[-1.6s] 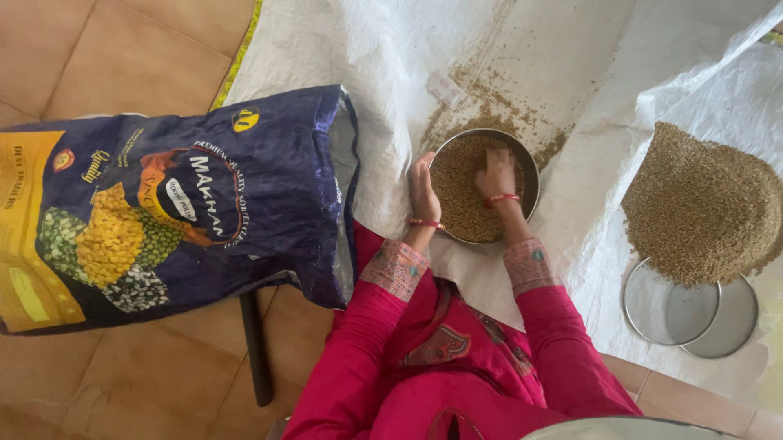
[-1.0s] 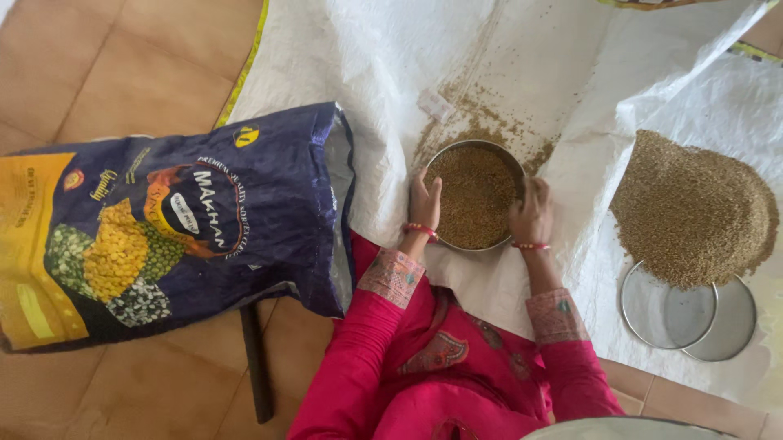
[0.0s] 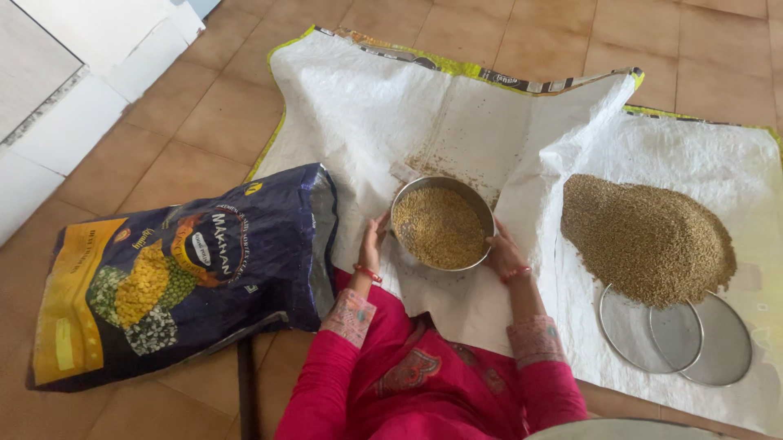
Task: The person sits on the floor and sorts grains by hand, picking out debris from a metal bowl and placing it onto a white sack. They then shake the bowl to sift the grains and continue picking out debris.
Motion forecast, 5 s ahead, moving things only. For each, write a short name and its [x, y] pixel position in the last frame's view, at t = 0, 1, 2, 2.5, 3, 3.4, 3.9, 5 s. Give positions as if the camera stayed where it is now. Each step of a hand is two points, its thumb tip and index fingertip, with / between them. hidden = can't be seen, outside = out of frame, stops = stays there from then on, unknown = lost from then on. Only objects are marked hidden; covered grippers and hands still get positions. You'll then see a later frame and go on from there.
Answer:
round metal sieve with grains: [442, 224] [459, 206] [459, 195] [470, 191] [466, 195] [451, 200] [462, 196] [448, 210]
left hand: [371, 222]/[385, 212] [412, 241]/[379, 204] [411, 237]/[389, 201] [414, 240]/[389, 202] [414, 237]/[391, 201] [415, 241]/[394, 203] [416, 239]/[393, 204] [400, 224]/[386, 199]
right hand: [489, 240]/[488, 215] [493, 243]/[498, 217] [490, 234]/[495, 211] [499, 232]/[504, 213] [500, 233]/[505, 210] [491, 233]/[493, 210] stops

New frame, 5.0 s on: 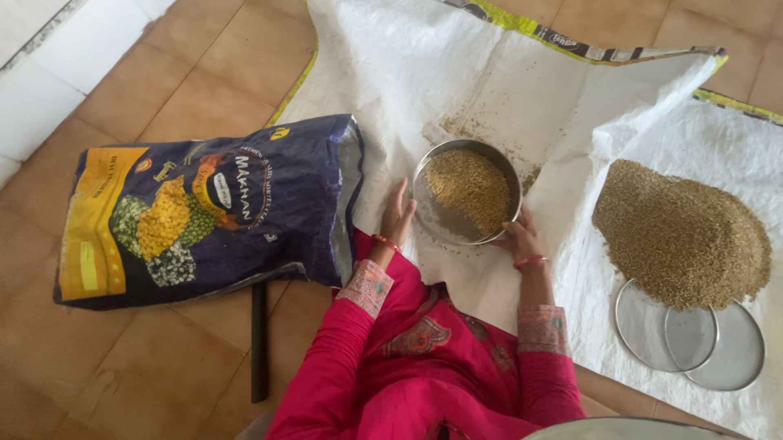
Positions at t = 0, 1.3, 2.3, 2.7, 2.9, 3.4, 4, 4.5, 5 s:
left hand: [417, 203]/[403, 179] [424, 196]/[414, 175] [425, 194]/[415, 172] [425, 191]/[417, 177] [423, 193]/[413, 172] [422, 191]/[411, 175] [422, 193]/[413, 175] [422, 194]/[414, 176] [425, 198]/[420, 183]
right hand: [508, 225]/[515, 197] [510, 229]/[528, 203] [510, 222]/[526, 197] [506, 224]/[511, 205] [511, 220]/[529, 197] [509, 218]/[521, 196] [512, 220]/[525, 198] [507, 218]/[518, 200] [541, 210]/[523, 202]

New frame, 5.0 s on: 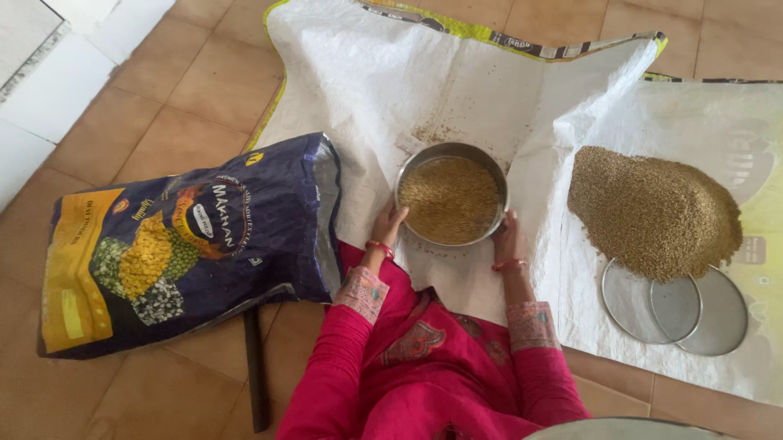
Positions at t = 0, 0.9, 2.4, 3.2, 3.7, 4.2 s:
round metal sieve with grains: [451, 196] [437, 196] [431, 197] [465, 195] [461, 195] [450, 196]
left hand: [403, 210]/[397, 196] [386, 190]/[389, 181] [381, 192]/[388, 182] [402, 202]/[413, 190] [401, 199]/[408, 187] [389, 196]/[404, 188]
right hand: [514, 208]/[497, 202] [498, 200]/[480, 198] [494, 210]/[476, 202] [527, 204]/[508, 195] [539, 207]/[510, 200] [530, 209]/[497, 203]

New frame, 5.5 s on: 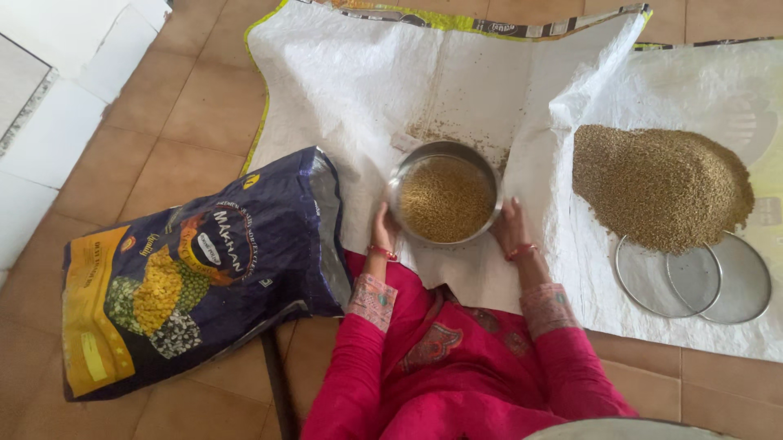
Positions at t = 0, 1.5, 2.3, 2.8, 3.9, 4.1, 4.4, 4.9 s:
round metal sieve with grains: [444, 193] [442, 191] [438, 193] [440, 196] [491, 149] [499, 144] stops
white woven sack sheet with yellow-green edge: [421, 138] [421, 138] [421, 138] [421, 138] [421, 126] [429, 136] [437, 138] [442, 139]
left hand: [382, 202]/[396, 193] [383, 200]/[389, 186] [373, 202]/[383, 183] [377, 201]/[386, 184] [382, 205]/[369, 174] [371, 190]/[353, 159] [409, 232]/[400, 185] [330, 216]/[352, 189]
right hand: [517, 197]/[494, 196] [523, 192]/[495, 190] [530, 192]/[493, 191] [499, 200]/[491, 188] [522, 179]/[530, 162] [526, 179]/[522, 172] [530, 181]/[534, 167] [531, 177]/[537, 160]

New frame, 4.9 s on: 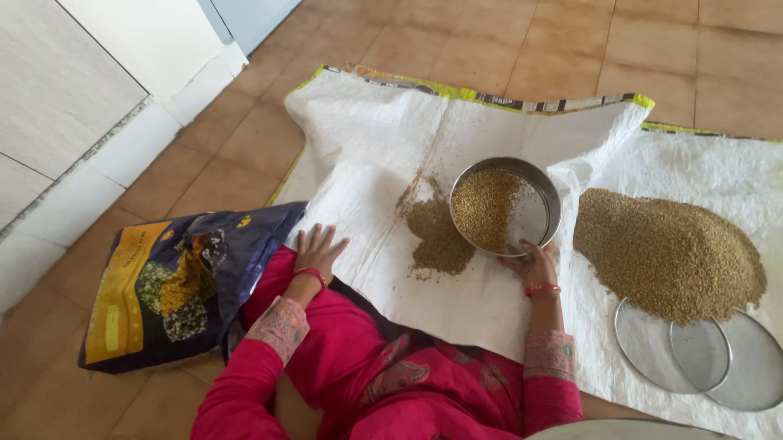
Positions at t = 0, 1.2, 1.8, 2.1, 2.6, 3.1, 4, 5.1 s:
round metal sieve with grains: [505, 208] [488, 172] [494, 192] [488, 189] [490, 173] [474, 189] [435, 204] [453, 190]
left hand: [325, 259]/[349, 236] [319, 230]/[321, 212] [323, 241]/[328, 224] [333, 249]/[338, 238] [431, 270]/[411, 228] [426, 265]/[409, 232] [368, 194]/[394, 193] [367, 205]/[381, 206]
right hand: [528, 245]/[537, 230] [507, 206]/[506, 208] [509, 228]/[529, 213] [506, 221]/[511, 217] [509, 204]/[509, 200] [500, 216]/[515, 203] [470, 219]/[472, 201] [476, 214]/[486, 205]

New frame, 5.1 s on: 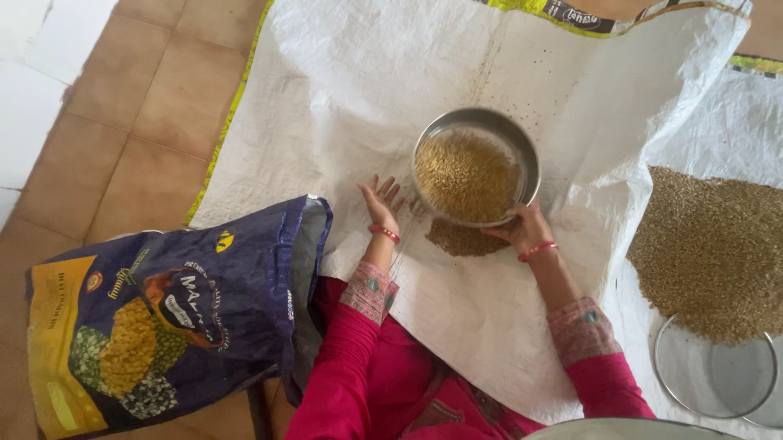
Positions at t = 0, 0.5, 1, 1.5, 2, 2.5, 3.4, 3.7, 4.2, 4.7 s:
round metal sieve with grains: [476, 167] [451, 188] [472, 166] [455, 189] [470, 179] [463, 180] [451, 194] [450, 196] [451, 201] [453, 204]
left hand: [359, 186]/[376, 174] [362, 178]/[378, 165] [357, 185]/[376, 176] [358, 184]/[375, 172] [362, 188]/[382, 179] [359, 186]/[377, 177] [374, 183]/[401, 180] [372, 187]/[397, 187] [375, 189]/[400, 186] [376, 192]/[401, 184]
right hand: [509, 210]/[520, 186] [492, 215]/[504, 183] [507, 210]/[518, 183] [497, 225]/[511, 195] [505, 219]/[513, 191] [492, 219]/[501, 196] [496, 225]/[491, 193] [494, 225]/[491, 197] [493, 222]/[488, 211] [491, 223]/[486, 210]

